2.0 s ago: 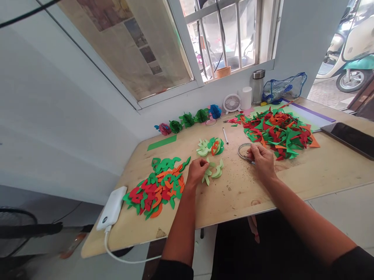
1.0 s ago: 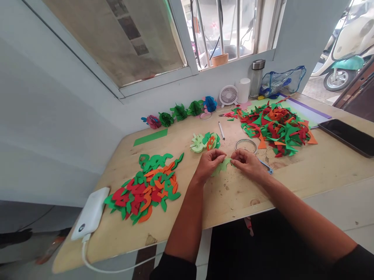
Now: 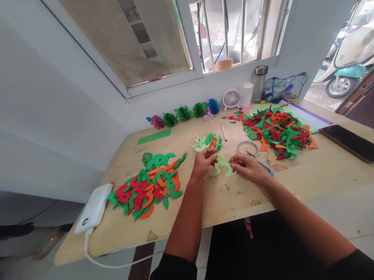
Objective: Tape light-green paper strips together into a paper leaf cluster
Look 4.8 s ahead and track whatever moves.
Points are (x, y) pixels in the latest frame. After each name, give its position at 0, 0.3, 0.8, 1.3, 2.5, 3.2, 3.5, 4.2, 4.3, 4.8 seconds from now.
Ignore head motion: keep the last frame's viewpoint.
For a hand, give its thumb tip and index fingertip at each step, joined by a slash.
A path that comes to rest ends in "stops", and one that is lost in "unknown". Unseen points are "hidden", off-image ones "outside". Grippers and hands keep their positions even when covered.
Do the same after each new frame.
light-green curved paper cutout: (226, 166) (230, 171) (235, 172) (234, 171) (235, 167) (233, 168) (235, 168) (232, 167) (232, 166) (231, 170)
small thread snips with blue handles: (264, 166) (264, 166) (264, 166) (264, 166) (264, 166) (255, 158) (254, 153) (252, 153) (251, 155) (249, 161)
left hand: (220, 155)/(218, 153) (225, 159)/(225, 157) (226, 159)/(225, 157) (231, 159)/(229, 155) (234, 163)/(232, 162) (234, 162)/(232, 161) (235, 163)/(233, 162) (232, 159)/(230, 158) (231, 159)/(229, 157) (231, 159)/(234, 159)
right hand: (232, 163)/(231, 163) (233, 161)/(232, 162) (234, 163)/(232, 160) (235, 159)/(233, 156) (255, 153)/(253, 154) (255, 160)/(253, 157) (255, 159)/(252, 157) (252, 160)/(251, 159) (251, 161)/(250, 161) (250, 163)/(249, 164)

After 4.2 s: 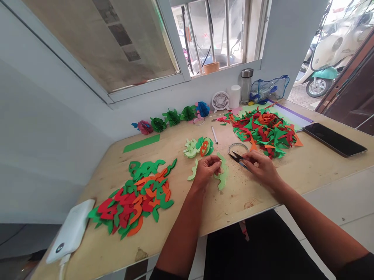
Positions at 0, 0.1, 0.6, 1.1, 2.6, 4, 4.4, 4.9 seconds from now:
light-green curved paper cutout: (224, 170) (224, 170) (223, 174) (227, 175) (235, 175) stops
small thread snips with blue handles: (239, 159) (238, 162) (234, 169) (235, 169) (239, 162) (238, 163) stops
left hand: (223, 163)/(221, 162) (222, 162)/(221, 161) (222, 163)/(226, 162) (226, 167)/(230, 164) (231, 164)/(230, 165) (232, 165)/(231, 165) (232, 166)/(230, 167) (222, 159)/(222, 160)
right hand: (243, 162)/(242, 161) (242, 163)/(241, 163) (241, 166)/(240, 166) (241, 166)/(240, 166) (240, 166)/(238, 167) (240, 166)/(238, 167) (239, 167)/(238, 169) (241, 165)/(240, 165)

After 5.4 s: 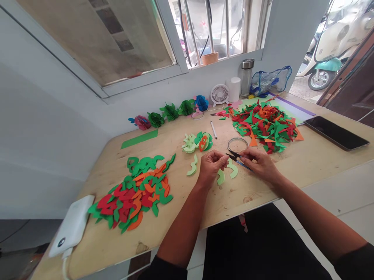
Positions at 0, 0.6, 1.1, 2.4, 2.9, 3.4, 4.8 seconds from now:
left hand: (230, 157)/(225, 161) (227, 156)/(224, 154) (230, 162)/(229, 161) (226, 157)/(225, 158) (220, 153)/(219, 154) (224, 154)/(223, 158) (217, 152)/(220, 153)

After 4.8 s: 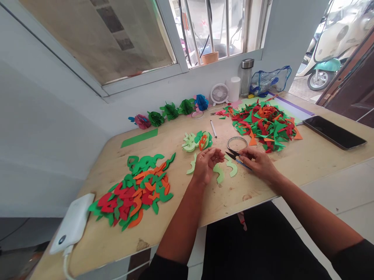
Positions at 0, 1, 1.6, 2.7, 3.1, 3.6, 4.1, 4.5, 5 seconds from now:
left hand: (216, 150)/(220, 151) (212, 149)/(211, 136) (220, 154)/(216, 140) (210, 155)/(213, 156) (213, 147)/(215, 156) (225, 153)/(227, 157) (227, 154)/(226, 160) (226, 155)/(227, 159) (217, 147)/(218, 150)
right hand: (240, 158)/(240, 157) (241, 157)/(240, 157) (241, 157)/(241, 157) (240, 157)/(240, 157) (240, 158)/(239, 159) (239, 161)/(237, 162) (238, 162)/(236, 163) (237, 163)/(236, 164) (239, 160)/(238, 161)

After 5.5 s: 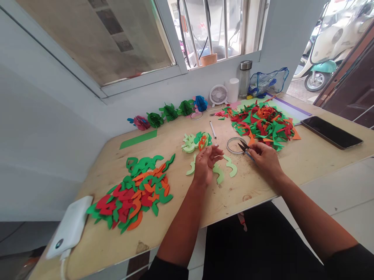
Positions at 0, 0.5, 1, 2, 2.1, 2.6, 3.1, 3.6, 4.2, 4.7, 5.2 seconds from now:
left hand: (211, 147)/(217, 147) (208, 147)/(216, 139) (215, 148)/(219, 137) (213, 148)/(222, 143) (213, 148)/(221, 143) (208, 146)/(216, 143) (205, 146)/(213, 142) (205, 146)/(213, 143) (209, 146)/(216, 145) (212, 147)/(219, 146) (217, 148)/(223, 148)
right hand: (248, 150)/(248, 150) (249, 149)/(248, 150) (234, 166)/(226, 161) (242, 159)/(236, 159) (241, 157)/(238, 158) (239, 157)/(241, 159) (239, 156)/(242, 160) (235, 154)/(238, 158) (228, 146)/(229, 149) (231, 142)/(229, 143) (227, 147)/(224, 147)

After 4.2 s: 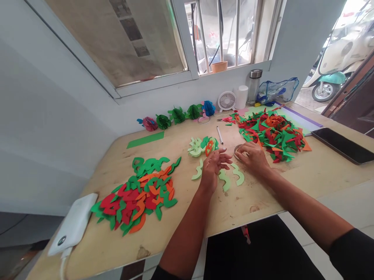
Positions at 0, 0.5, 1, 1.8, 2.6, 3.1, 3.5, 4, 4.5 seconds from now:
light-green curved paper cutout: (240, 176) (240, 176) (240, 176) (240, 176) (240, 176) (241, 177) (239, 168) (236, 168) (237, 171)
left hand: (218, 152)/(225, 151) (222, 153)/(228, 152) (227, 155)/(232, 155) (228, 157)/(235, 161) (238, 175)/(234, 171) (234, 173)/(235, 173) (234, 168)/(235, 169) (232, 167)/(230, 154) (233, 169)/(232, 154)

